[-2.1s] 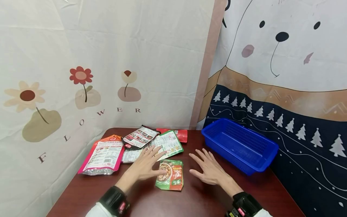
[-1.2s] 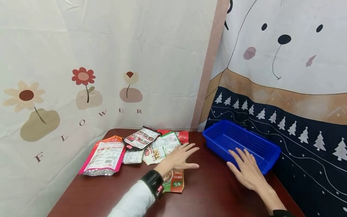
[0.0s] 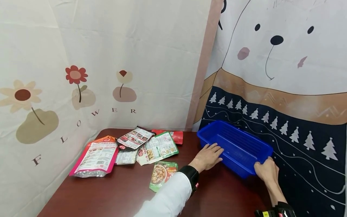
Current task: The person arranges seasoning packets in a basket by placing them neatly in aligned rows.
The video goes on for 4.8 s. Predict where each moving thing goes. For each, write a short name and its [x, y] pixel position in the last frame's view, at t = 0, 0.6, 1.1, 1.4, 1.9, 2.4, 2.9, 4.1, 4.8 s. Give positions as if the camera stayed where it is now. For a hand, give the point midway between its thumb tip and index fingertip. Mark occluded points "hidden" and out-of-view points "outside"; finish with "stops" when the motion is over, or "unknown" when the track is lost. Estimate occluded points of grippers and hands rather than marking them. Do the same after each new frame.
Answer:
blue plastic basket: [235, 148] [227, 153] [216, 153] [208, 151] stops
left hand: [225, 156] [224, 165] [218, 170] [212, 169] [212, 169] [213, 168] [215, 167] [158, 156] [106, 152]
right hand: [268, 161] [266, 159] [250, 154] [242, 151] [241, 150] [241, 150] [240, 146] [195, 156] [152, 163]

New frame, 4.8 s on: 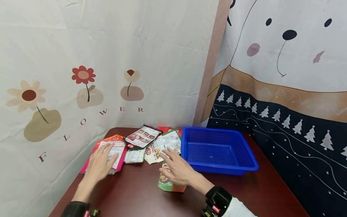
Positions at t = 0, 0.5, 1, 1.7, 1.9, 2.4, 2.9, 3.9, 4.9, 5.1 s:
large orange and pink seasoning packet: [107, 155] [107, 155] [108, 155] [109, 154] [109, 155] [103, 153] [118, 140] [171, 131] [181, 136] [180, 135]
left hand: [115, 151] [96, 150] [94, 155] [94, 158] [93, 157] [82, 154] [100, 145] [159, 138] [176, 146] [175, 145]
right hand: [160, 162] [141, 163] [136, 164] [121, 166] [122, 167] [117, 168] [136, 158] [190, 151] [201, 155] [200, 151]

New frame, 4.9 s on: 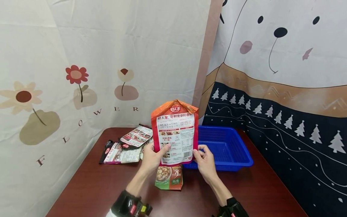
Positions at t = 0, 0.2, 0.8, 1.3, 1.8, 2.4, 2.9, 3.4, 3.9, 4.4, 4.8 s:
large orange and pink seasoning packet: [175, 133] [174, 132] [177, 128] [176, 132] [177, 130] [182, 127] [190, 124] [212, 122] [231, 122] [239, 128] [239, 134]
left hand: [171, 143] [170, 142] [168, 139] [167, 141] [169, 141] [177, 147] [172, 144] [173, 139] [181, 143] [182, 145] [182, 147]
right hand: [195, 151] [195, 148] [189, 134] [180, 132] [185, 129] [193, 127] [205, 125] [228, 122] [245, 123] [252, 127] [252, 132]

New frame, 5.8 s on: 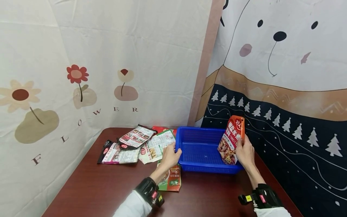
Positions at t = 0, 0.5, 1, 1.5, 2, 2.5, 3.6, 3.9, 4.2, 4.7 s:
large orange and pink seasoning packet: [232, 140] [231, 139] [230, 139] [227, 134] stops
left hand: [181, 148] [181, 148] [178, 145] [163, 150] [142, 152] [126, 146] [121, 145] [125, 145] [126, 143] [133, 134]
right hand: [243, 135] [240, 134] [244, 128] [216, 136] [186, 148] [161, 154] [138, 154] [139, 150] [142, 146] [149, 139]

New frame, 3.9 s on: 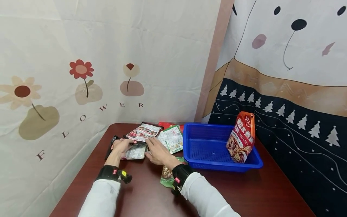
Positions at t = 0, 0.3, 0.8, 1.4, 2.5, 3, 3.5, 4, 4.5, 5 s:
black seasoning packet: [144, 133] [143, 134] [144, 132] [153, 131] [162, 135] [170, 139] [181, 140] [202, 130] [224, 127] [230, 134]
small green and orange seasoning packet: [169, 175] [169, 175] [174, 183] [181, 189] stops
white and green seasoning packet: [170, 140] [170, 140] [161, 153] [168, 168] stops
left hand: [131, 141] [133, 139] [139, 131] [140, 121] [154, 143] [161, 146] [172, 145] [176, 144] [192, 159] [194, 164]
right hand: [146, 147] [148, 143] [156, 136] [165, 124] [179, 133] [181, 133] [190, 130] [214, 121] [235, 122] [239, 133]

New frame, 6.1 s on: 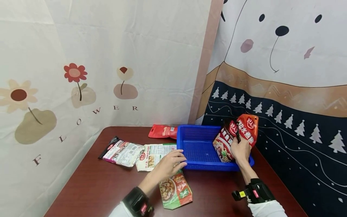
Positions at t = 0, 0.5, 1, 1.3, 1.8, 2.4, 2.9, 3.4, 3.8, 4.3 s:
left hand: [187, 164] [187, 164] [187, 164] [187, 164] [188, 162] [168, 153] [137, 147] [116, 147] [109, 147] [110, 146]
right hand: [237, 141] [239, 139] [243, 131] [238, 131] [230, 135] [212, 143] [186, 151] [158, 155] [147, 154] [141, 151]

